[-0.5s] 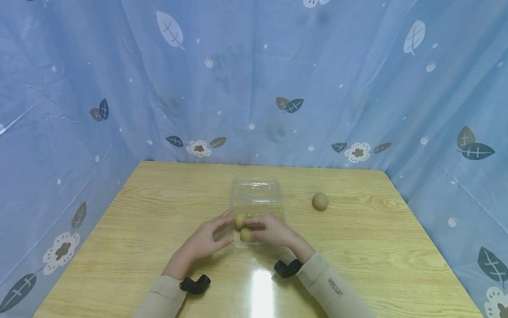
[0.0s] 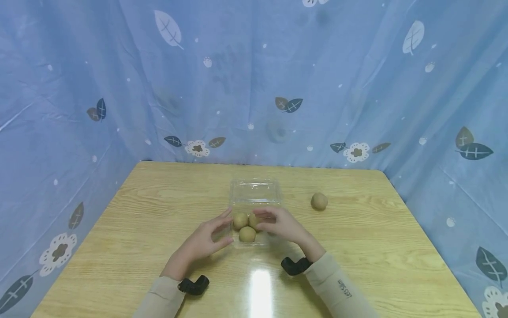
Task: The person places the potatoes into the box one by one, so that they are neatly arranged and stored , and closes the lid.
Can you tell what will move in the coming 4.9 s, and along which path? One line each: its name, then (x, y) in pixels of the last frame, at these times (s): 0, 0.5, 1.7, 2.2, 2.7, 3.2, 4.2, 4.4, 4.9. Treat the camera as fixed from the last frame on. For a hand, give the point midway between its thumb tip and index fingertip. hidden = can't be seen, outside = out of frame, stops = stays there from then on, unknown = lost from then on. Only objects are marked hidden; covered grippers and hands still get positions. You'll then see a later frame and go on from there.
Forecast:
larger brownish potato: (319, 201) (319, 201) (319, 201) (319, 202) (319, 201) (312, 198) (291, 202) (286, 206) (274, 220)
right hand: (257, 220) (273, 208) (325, 193) (325, 196) (321, 198) (313, 196) (290, 202) (285, 206) (272, 220)

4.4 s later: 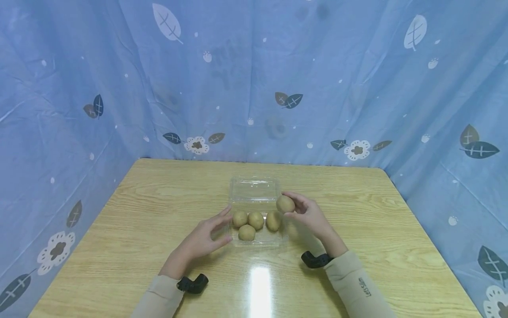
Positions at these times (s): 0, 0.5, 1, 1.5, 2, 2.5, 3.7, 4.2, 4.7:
larger brownish potato: (286, 205) (273, 219) (269, 226) (268, 229) stops
right hand: (285, 205) (272, 219) (268, 227) (266, 230) (266, 232) (266, 232) (276, 211) (288, 200) (289, 198)

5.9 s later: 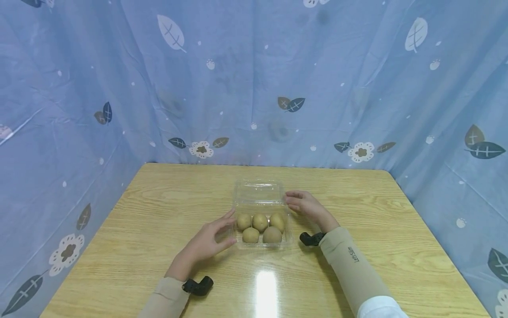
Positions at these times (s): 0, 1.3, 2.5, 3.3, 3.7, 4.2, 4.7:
clear plastic box's hinged lid: (260, 193) (260, 181) (261, 185) (260, 198) (259, 206) (260, 214) (259, 218)
left hand: (237, 231) (237, 231) (236, 231) (236, 229) (236, 228) (230, 219) (227, 215)
right hand: (288, 196) (289, 191) (294, 199) (294, 207) (294, 210) (292, 214) (290, 220)

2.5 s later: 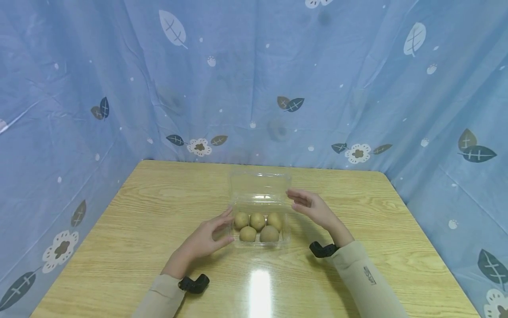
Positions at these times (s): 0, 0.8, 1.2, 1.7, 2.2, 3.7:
clear plastic box's hinged lid: (260, 184) (260, 196) (258, 205) (258, 213) (258, 217) (259, 219)
left hand: (234, 229) (234, 228) (234, 226) (228, 218) (226, 214) (235, 223)
right hand: (292, 199) (292, 206) (292, 209) (290, 213) (288, 219) (285, 224)

